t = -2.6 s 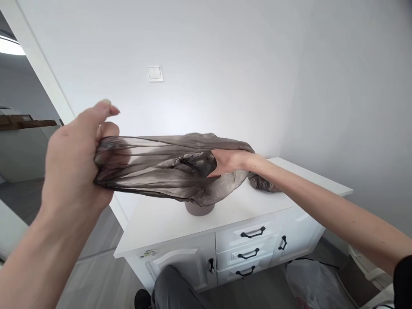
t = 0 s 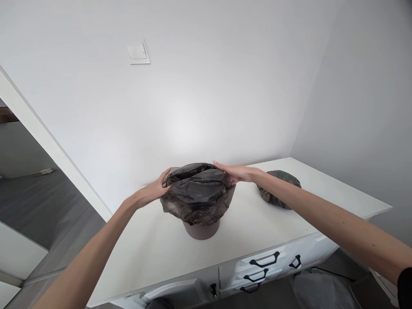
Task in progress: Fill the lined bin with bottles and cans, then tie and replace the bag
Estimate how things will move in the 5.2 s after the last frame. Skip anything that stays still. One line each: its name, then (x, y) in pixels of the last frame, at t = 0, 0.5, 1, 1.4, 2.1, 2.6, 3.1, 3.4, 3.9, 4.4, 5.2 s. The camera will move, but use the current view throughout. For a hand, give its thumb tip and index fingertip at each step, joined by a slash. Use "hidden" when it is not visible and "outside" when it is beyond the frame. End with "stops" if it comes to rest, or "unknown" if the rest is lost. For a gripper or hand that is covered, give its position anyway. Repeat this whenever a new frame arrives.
small brown waste bin: (201, 215) (201, 215) (201, 215) (202, 193) (241, 170) (245, 166) stops
dark translucent bin liner: (198, 192) (200, 199) (197, 205) (200, 195) (239, 167) (244, 164) stops
crumpled dark trash bag: (281, 188) (281, 188) (281, 188) (281, 188) (281, 188) (281, 188) (286, 195) (277, 205) (274, 206) (275, 207) (277, 212)
left hand: (179, 187)/(173, 166) (185, 222)/(169, 189) (148, 231)/(150, 228) (152, 236)/(154, 236) (153, 237)/(155, 237) (154, 236)/(155, 237) (155, 236)/(156, 237) (155, 236)/(156, 236) (155, 235)/(156, 235) (156, 233)/(155, 235) (154, 232)/(152, 234)
right hand: (212, 161)/(212, 179) (226, 221)/(219, 187) (224, 206)/(211, 190) (215, 196)/(218, 191) (244, 164)/(247, 161) (261, 170)/(268, 153) (276, 175)/(278, 174) (274, 177)/(271, 180) (299, 197)/(296, 199) (296, 204)/(294, 205) (299, 215)/(294, 206)

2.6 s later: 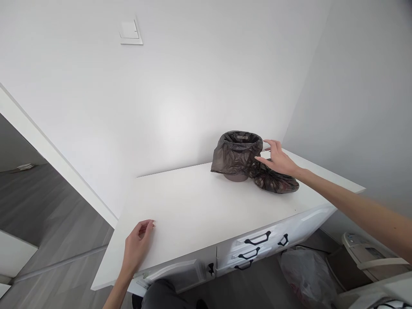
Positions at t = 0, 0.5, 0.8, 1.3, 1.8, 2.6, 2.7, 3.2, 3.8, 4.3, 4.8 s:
crumpled dark trash bag: (276, 179) (276, 180) (269, 189) (265, 191) stops
right hand: (255, 156)/(261, 141) (268, 163)/(269, 162) (266, 163)/(263, 167) (288, 182)/(285, 184) (285, 188)/(282, 189) (287, 198)/(283, 191) (287, 199)/(283, 191) (288, 200)/(283, 191) (285, 190)/(284, 191) (279, 189)/(276, 190) (279, 191)/(281, 192)

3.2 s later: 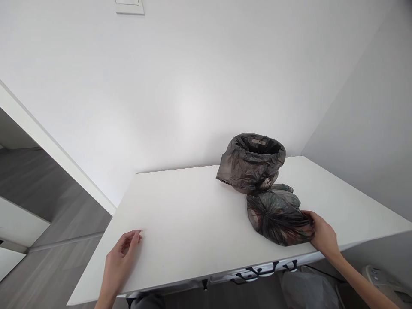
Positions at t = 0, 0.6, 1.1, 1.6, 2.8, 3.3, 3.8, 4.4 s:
crumpled dark trash bag: (279, 216) (278, 214) (276, 215) (277, 215) (268, 212) (253, 242) (228, 243) (228, 273)
left hand: (140, 234)/(140, 234) (138, 235)/(140, 235) (138, 236)/(140, 235) (137, 238)/(140, 237) (136, 247)/(139, 244) (134, 248)/(139, 244) (146, 239)/(151, 237) (203, 239)/(216, 230)
right hand: (306, 227)/(301, 215) (306, 215)/(302, 214) (298, 214)/(294, 213) (298, 217)/(299, 216) (301, 212)/(304, 210) (258, 204)/(263, 200) (238, 216)/(244, 215) (233, 244)/(243, 233)

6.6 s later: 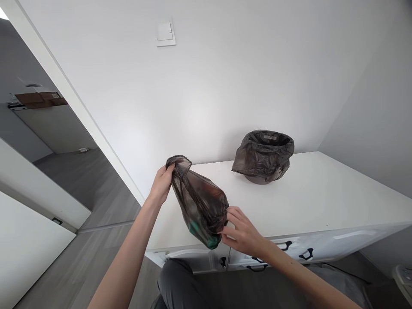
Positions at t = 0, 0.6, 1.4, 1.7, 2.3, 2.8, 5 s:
crumpled dark trash bag: (201, 205) (185, 222) (187, 228) (190, 230) (192, 232) (201, 217) (216, 209)
left hand: (179, 160)/(183, 163) (155, 198)/(146, 189) (171, 258)/(171, 250) (176, 272)/(180, 268) (182, 258)/(176, 241) (188, 226)/(187, 209) (158, 191)/(146, 184)
right hand: (225, 229)/(220, 232) (211, 253)/(205, 251) (217, 232)/(211, 219) (225, 215)/(223, 207) (218, 201)/(223, 202) (223, 205)/(228, 210) (257, 207)/(258, 209)

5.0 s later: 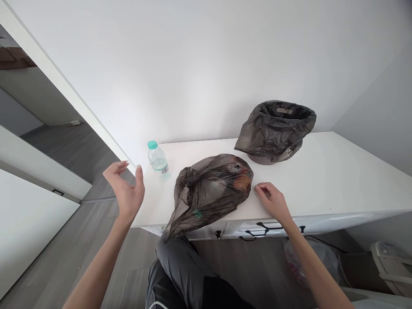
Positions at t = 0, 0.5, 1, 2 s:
clear bottle with teal cap: (210, 198) (210, 198) (209, 198) (134, 179)
left hand: (144, 168)/(129, 160) (189, 211)/(195, 207) (202, 214)/(196, 198) (122, 177)/(114, 174)

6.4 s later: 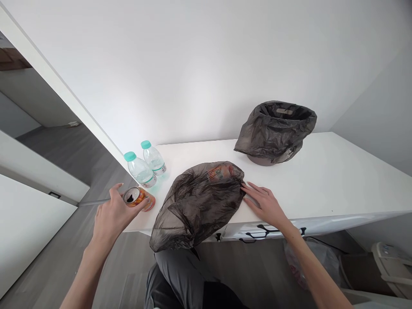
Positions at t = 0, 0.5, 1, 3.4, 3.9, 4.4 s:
crumpled dark trash bag: (198, 203) (203, 199) (201, 197) (202, 209) (202, 209) (218, 203)
orange soda can: (220, 173) (220, 173) (220, 173) (133, 213) stops
left hand: (150, 196)/(121, 185) (179, 224)/(181, 229) (220, 192)/(226, 178) (146, 211)/(114, 201) (164, 229)/(155, 219) (212, 221)/(216, 204)
right hand: (246, 199)/(240, 188) (247, 198)/(241, 187) (247, 196)/(241, 185) (249, 196)/(242, 186) (262, 191)/(261, 177) (253, 220)/(254, 217)

